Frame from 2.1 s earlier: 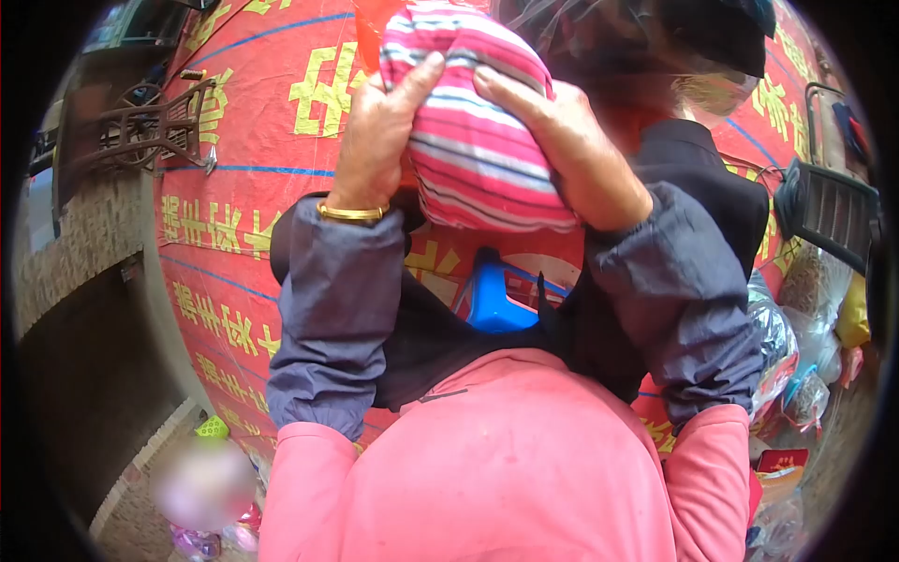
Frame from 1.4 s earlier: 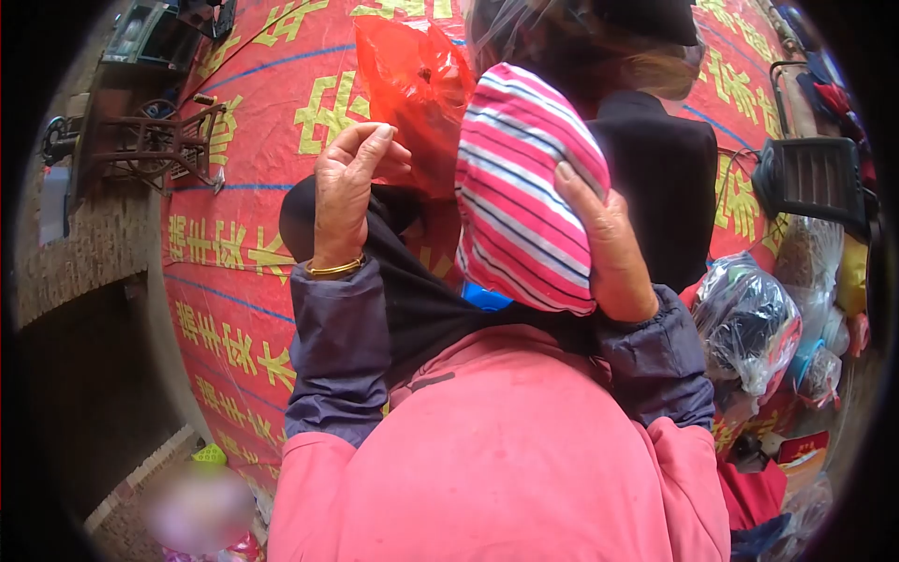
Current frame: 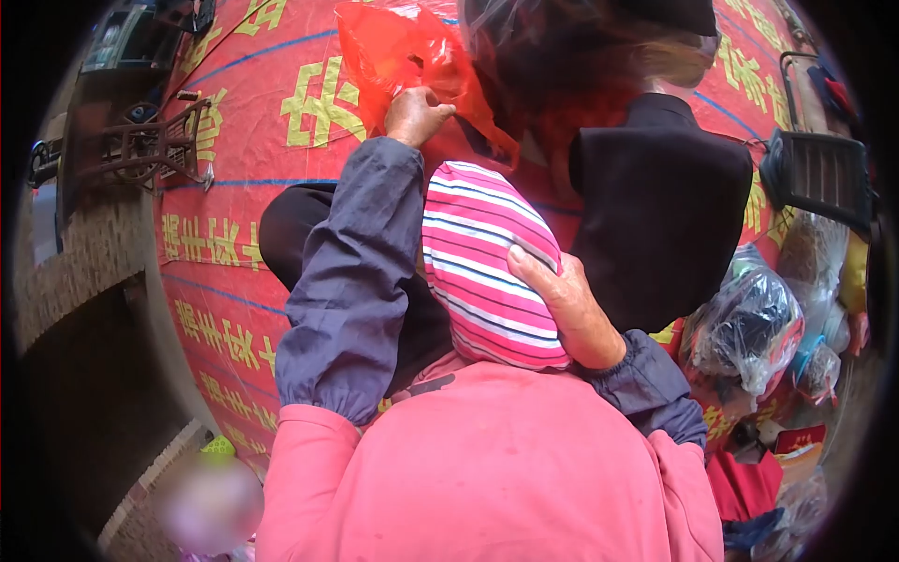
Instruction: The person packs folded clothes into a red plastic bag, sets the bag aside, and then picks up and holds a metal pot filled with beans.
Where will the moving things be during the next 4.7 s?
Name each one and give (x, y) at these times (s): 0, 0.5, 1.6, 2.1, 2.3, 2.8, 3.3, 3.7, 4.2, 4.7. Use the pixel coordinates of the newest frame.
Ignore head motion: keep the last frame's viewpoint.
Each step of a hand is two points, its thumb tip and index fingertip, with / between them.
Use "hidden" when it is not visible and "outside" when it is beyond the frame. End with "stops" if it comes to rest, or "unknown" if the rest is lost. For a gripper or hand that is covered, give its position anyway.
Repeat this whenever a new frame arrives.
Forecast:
pink striped folded garment: (492, 264) (504, 261) (497, 289) (485, 299) (485, 300) (486, 304) (500, 305) (489, 308) stops
red plastic bag: (419, 77) (418, 83) (417, 101) (422, 109) (424, 113) (429, 111) (441, 121) (430, 126) (437, 129) (438, 129)
left hand: (453, 112)/(427, 94) (429, 131)/(407, 129) (408, 168)/(407, 170) (428, 188)/(410, 183) (427, 187)/(410, 176) (407, 175)/(405, 167) (392, 175)/(397, 170) (381, 196)/(386, 175) (393, 207)/(406, 196) (420, 200)/(404, 188)
right hand: (518, 252)/(494, 243) (534, 241)/(510, 229) (533, 263)/(502, 255) (523, 261)/(493, 261) (519, 259)/(493, 259) (516, 269)/(491, 271) (526, 266)/(495, 269) stops

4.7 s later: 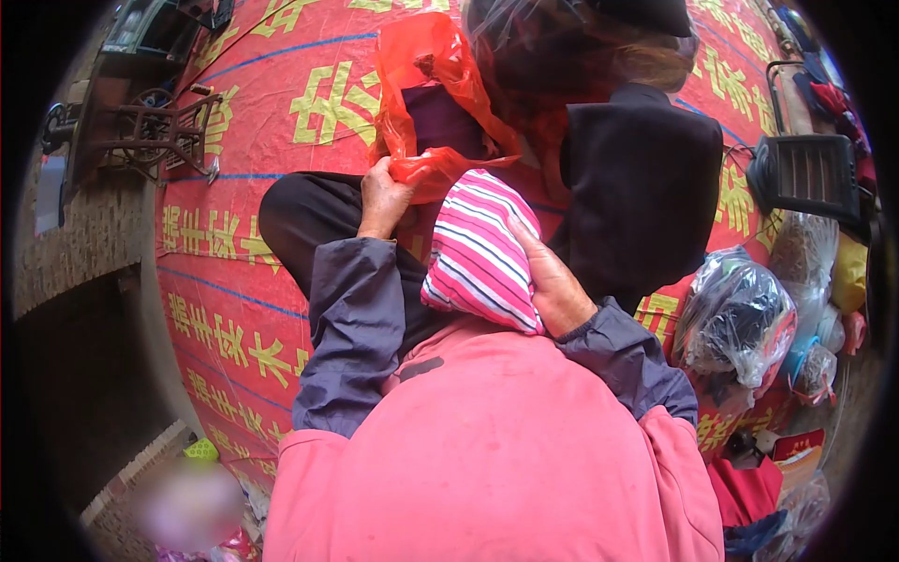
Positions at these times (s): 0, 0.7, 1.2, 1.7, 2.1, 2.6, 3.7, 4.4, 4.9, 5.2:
pink striped folded garment: (482, 251) (482, 254) (481, 254) (478, 221) (453, 176) (449, 138) stops
red plastic bag: (441, 104) (448, 105) (448, 110) (448, 109) (443, 102) (435, 120) (454, 135) (461, 141) stops
left hand: (421, 173)/(406, 163) (392, 153)/(409, 165) (382, 179)/(409, 201) (380, 238)/(408, 232) (375, 222)/(406, 228) (376, 216)/(407, 224) (401, 213)/(420, 220) (405, 216)/(423, 224) (411, 219)/(424, 223) (412, 220)/(426, 224)
right hand: (515, 217)/(489, 226) (512, 219)/(488, 224) (517, 219)/(488, 229) (512, 185)/(480, 195) (469, 141)/(444, 150) (471, 105)/(455, 111) (540, 157)/(542, 124) (697, 179)/(692, 177) (676, 201)/(692, 187) (684, 204)/(700, 187)

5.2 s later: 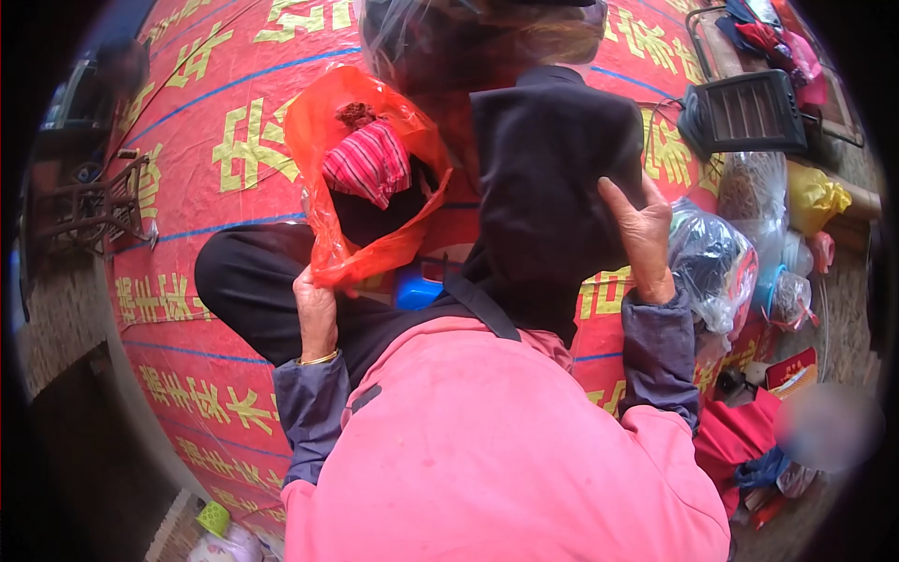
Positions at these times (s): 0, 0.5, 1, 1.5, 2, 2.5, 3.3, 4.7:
red plastic bag: (364, 173) (364, 173) (367, 172) (364, 172) (364, 172) (345, 170) (324, 168) (334, 165)
black folded garment: (556, 180) (556, 178) (554, 180) (557, 180) (549, 177) (476, 179) (390, 134) (323, 114)
right hand: (602, 182)/(618, 158) (603, 177)/(602, 173) (605, 189)/(603, 179) (624, 183)/(610, 181) (619, 164)/(592, 155) (536, 146)/(516, 145) (441, 106)/(436, 109) (340, 119)/(337, 131)

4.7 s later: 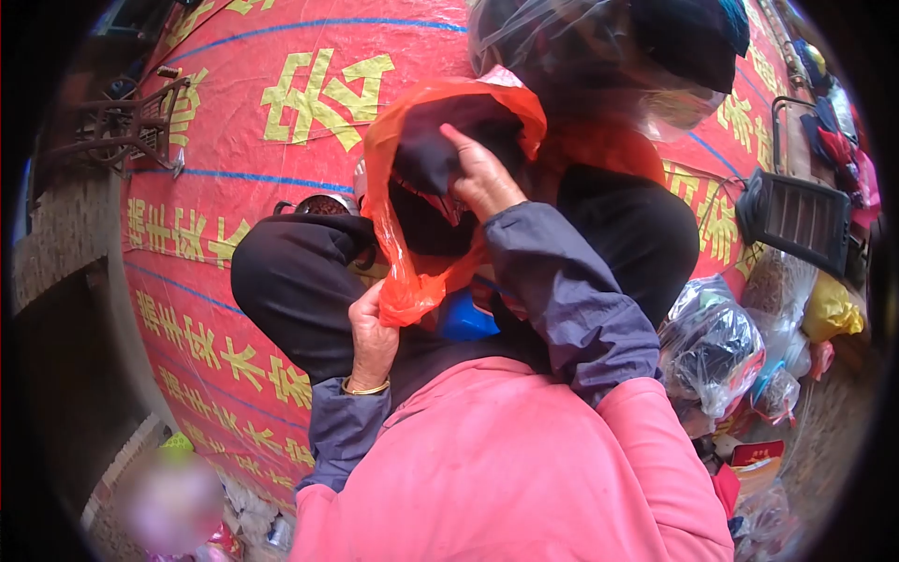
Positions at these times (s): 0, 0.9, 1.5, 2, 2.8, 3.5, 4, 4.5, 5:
red plastic bag: (435, 194) (448, 196) (462, 211) (454, 208) (453, 199) (444, 203) (445, 203) (447, 202) (444, 190)
black folded garment: (449, 140) (471, 158) stops
left hand: (401, 290)/(413, 288) (398, 296)/(412, 293) (419, 313)/(426, 313) (410, 308)/(418, 306) (409, 302)/(417, 300) (412, 304)/(419, 298) (413, 301)/(419, 296) (414, 298)/(422, 294) (419, 263)/(433, 263)
right hand: (441, 124)/(431, 135) (430, 277)/(435, 261) (458, 313)/(458, 292) (490, 183)/(502, 147) (507, 100)/(524, 85) (488, 145)/(499, 134) (488, 131)/(486, 144) (481, 131)/(483, 138) (479, 113)/(474, 131)

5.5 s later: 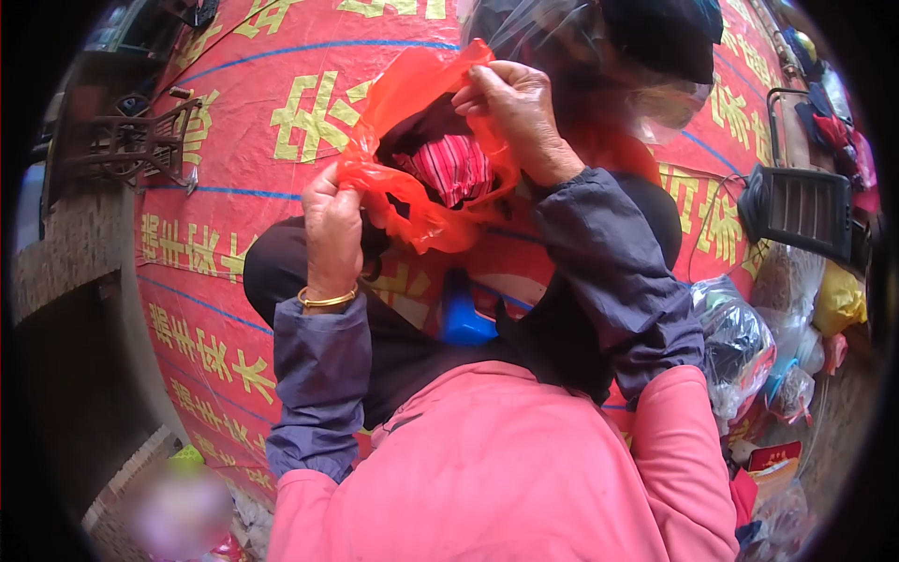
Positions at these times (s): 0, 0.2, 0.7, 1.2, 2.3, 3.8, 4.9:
red plastic bag: (426, 149) (420, 126) (407, 123) (402, 143) (415, 150) stops
left hand: (353, 168)/(375, 166) (299, 122)/(323, 111) (308, 113)/(320, 101) (302, 149)/(305, 136) (374, 243)/(358, 242) (410, 265)/(395, 260) (413, 266)/(398, 261)
right hand: (470, 66)/(460, 81) (513, 35)/(497, 49) (483, 70)/(475, 85) (478, 116)/(472, 130) (633, 194)/(637, 171) (624, 201)/(630, 180) (621, 197)/(628, 176)

